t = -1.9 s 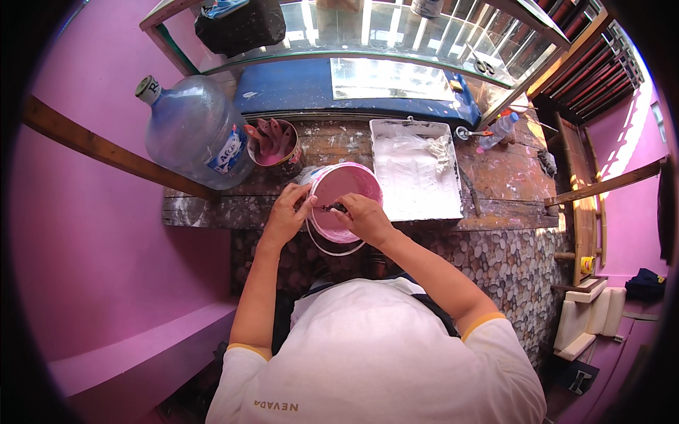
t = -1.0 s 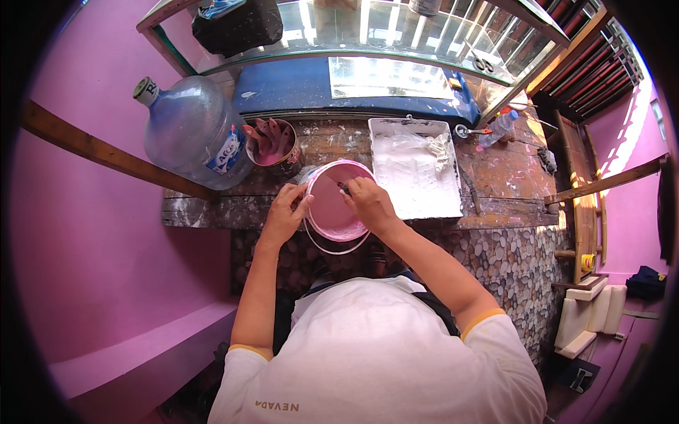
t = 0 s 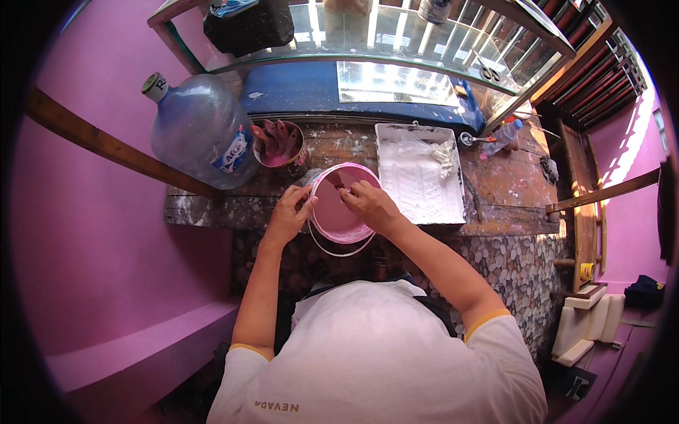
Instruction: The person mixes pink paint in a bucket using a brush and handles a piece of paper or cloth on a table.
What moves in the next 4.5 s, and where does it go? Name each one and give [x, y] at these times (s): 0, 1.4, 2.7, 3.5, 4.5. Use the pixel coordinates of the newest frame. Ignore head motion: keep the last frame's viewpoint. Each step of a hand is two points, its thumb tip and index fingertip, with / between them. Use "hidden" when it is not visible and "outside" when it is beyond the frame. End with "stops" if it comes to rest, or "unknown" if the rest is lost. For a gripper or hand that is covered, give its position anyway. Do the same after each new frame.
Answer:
putty knife with dark handle: [339, 185] [351, 203] [359, 206] [341, 192] [347, 180]
right hand: [354, 204]/[345, 193] [360, 204]/[366, 201] [359, 206]/[367, 203] [343, 195]/[351, 190] [359, 175]/[366, 168]

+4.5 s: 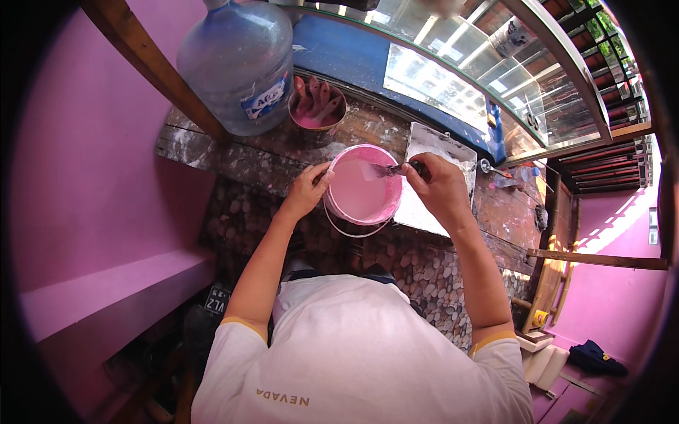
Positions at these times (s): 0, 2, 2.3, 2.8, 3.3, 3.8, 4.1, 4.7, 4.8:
putty knife with dark handle: [393, 170] [389, 188] [391, 186] [397, 184] [393, 182] stops
wide pink paintbrush: [302, 99] [309, 102] [307, 102] [304, 105] [304, 89] [315, 84] [316, 83] [310, 101] [308, 106]
left hand: [333, 175]/[330, 163] [326, 81]/[323, 78] [305, 93]/[309, 83] [302, 99]/[307, 80] [297, 69]/[294, 62] [296, 45]/[295, 50] [305, 49]/[306, 50] [303, 79]/[310, 78] [304, 86]/[308, 85]
right hand: [407, 170]/[413, 165] [396, 195]/[402, 191] [395, 191]/[401, 187] stops

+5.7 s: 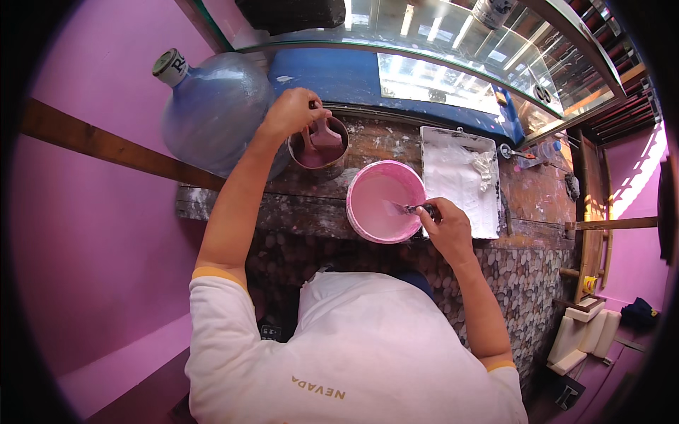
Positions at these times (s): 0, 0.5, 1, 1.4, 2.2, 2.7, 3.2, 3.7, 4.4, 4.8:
wide pink paintbrush: [308, 148] [308, 148] [308, 148] [308, 148] [308, 148] [308, 148] [308, 148] [306, 147] [302, 125] [294, 124]
paint-stained brownish paintbrush: [324, 130] [305, 126] [320, 146] stops
pink-handled paintbrush with dark bristles: hidden hidden hidden [325, 135] [311, 112] [307, 106] [322, 136] [325, 133] [331, 129] [331, 129]
left hand: [328, 113]/[318, 112] [317, 94]/[302, 97] [322, 117]/[315, 119] [323, 122]/[321, 117] [298, 87]/[298, 82] [298, 76]/[299, 74] [312, 121]/[313, 119] [303, 127]/[303, 120] [293, 93]/[294, 86] [285, 81]/[290, 71]

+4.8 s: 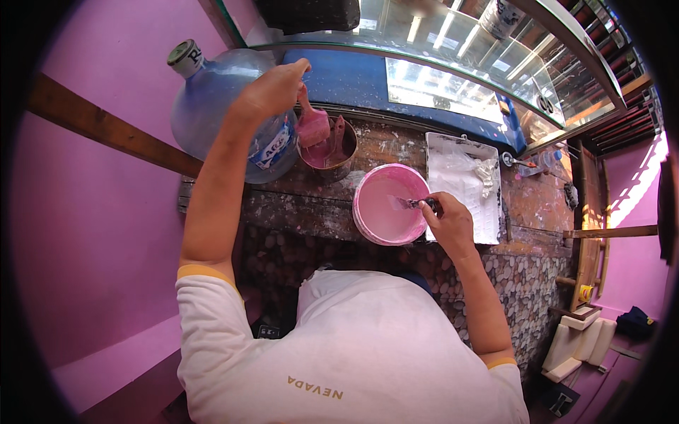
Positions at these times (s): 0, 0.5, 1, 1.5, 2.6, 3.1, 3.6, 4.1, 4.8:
putty knife with dark handle: [416, 202] [417, 201] [419, 198] [427, 201] [466, 231] hidden hidden hidden hidden
wide pink paintbrush: [311, 122] [324, 132] [325, 140] [335, 140] [339, 137] [317, 145] [331, 152] [323, 149] [317, 148]
left hand: [298, 81]/[303, 71] [310, 107]/[315, 93] [313, 115]/[318, 100] [315, 119]/[317, 101] [312, 127]/[308, 107] [340, 160]/[335, 144] [344, 193]/[334, 178] [297, 178]/[293, 165] [297, 171]/[293, 159]
right hand: [424, 206]/[431, 201] [427, 204]/[433, 200] [423, 208]/[431, 201] [433, 210]/[439, 205] [476, 253]/[480, 255] [367, 145]/[358, 161] [348, 157]/[353, 166] [332, 148]/[341, 149] [328, 147]/[330, 148]

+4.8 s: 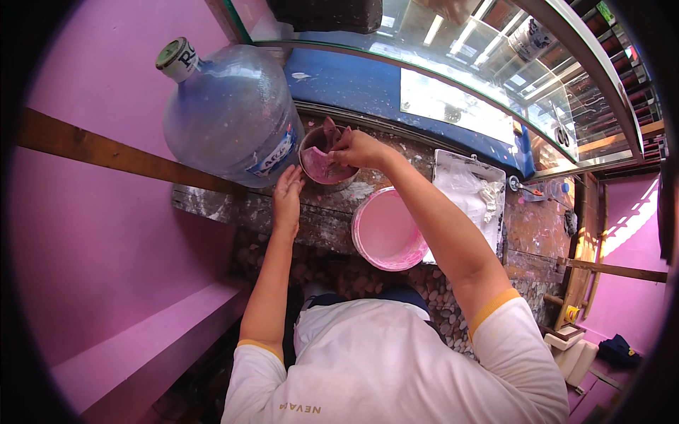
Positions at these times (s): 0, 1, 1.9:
wide pink paintbrush: [319, 162] [327, 158] [379, 173]
left hand: [296, 179]/[293, 165] [299, 176]/[298, 167] [321, 206]/[328, 199]
right hand: [331, 158]/[334, 158] [352, 159]/[348, 152] [420, 194]/[414, 175]

